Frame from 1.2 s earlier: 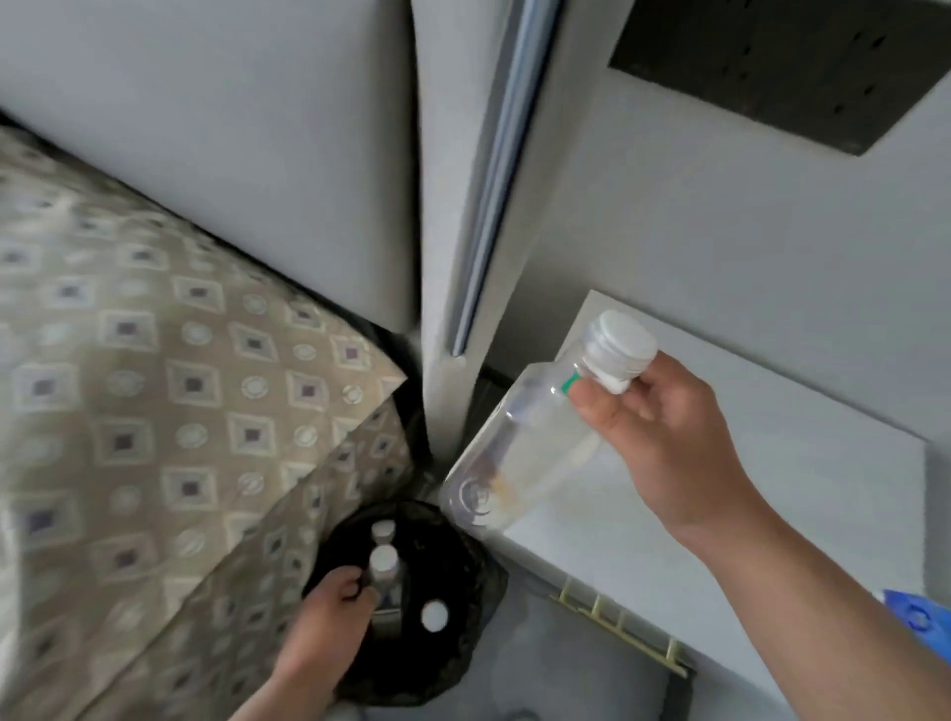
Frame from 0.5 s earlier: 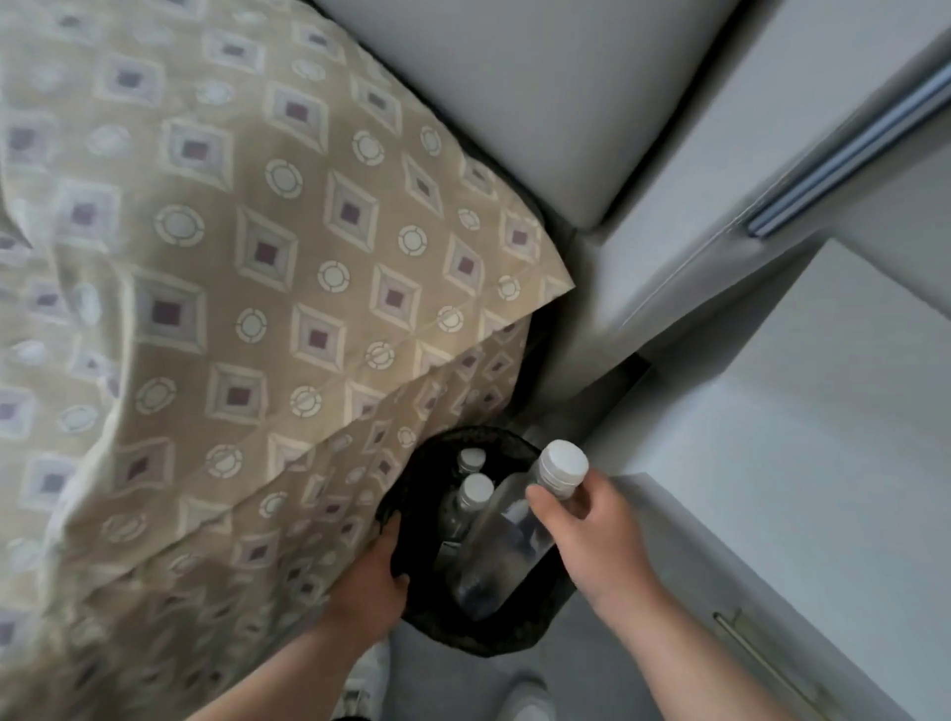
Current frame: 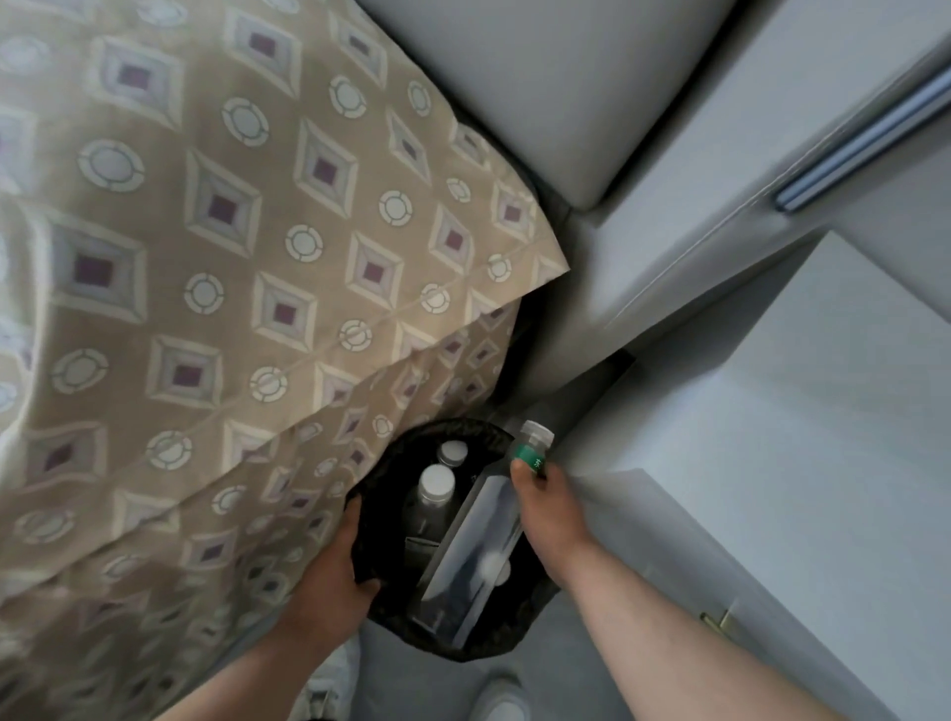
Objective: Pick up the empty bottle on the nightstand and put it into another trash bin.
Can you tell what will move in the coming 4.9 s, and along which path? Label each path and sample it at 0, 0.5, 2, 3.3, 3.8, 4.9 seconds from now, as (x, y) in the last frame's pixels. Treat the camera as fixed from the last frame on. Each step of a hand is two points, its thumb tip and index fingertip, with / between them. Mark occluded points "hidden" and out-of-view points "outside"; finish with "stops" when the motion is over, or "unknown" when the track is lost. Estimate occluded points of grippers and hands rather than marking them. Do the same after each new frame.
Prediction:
left hand: (378, 570)/(365, 489) (415, 498)/(389, 459) unknown
right hand: (517, 456)/(513, 459) (531, 527)/(549, 493) unknown

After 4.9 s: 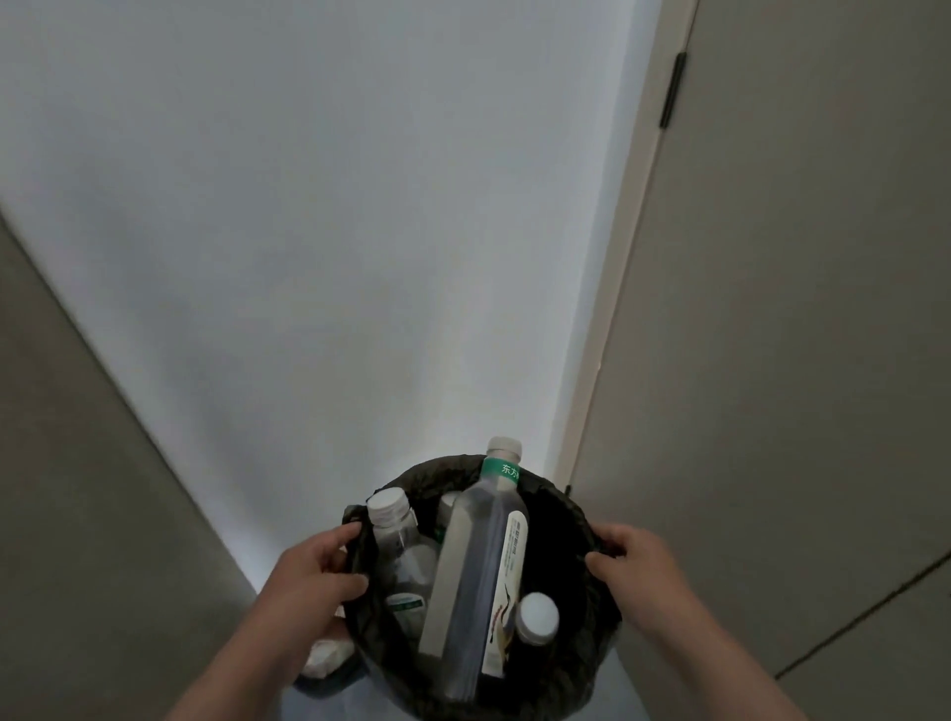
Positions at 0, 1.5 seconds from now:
large clear plastic bottle with green neck band: (478, 577) (453, 565)
trash bin with black liner holding bottles: (478, 592) (451, 569)
left hand: (360, 589)/(369, 528) (414, 595)/(414, 574)
right hand: (593, 567)/(561, 549) (490, 546)/(482, 545)

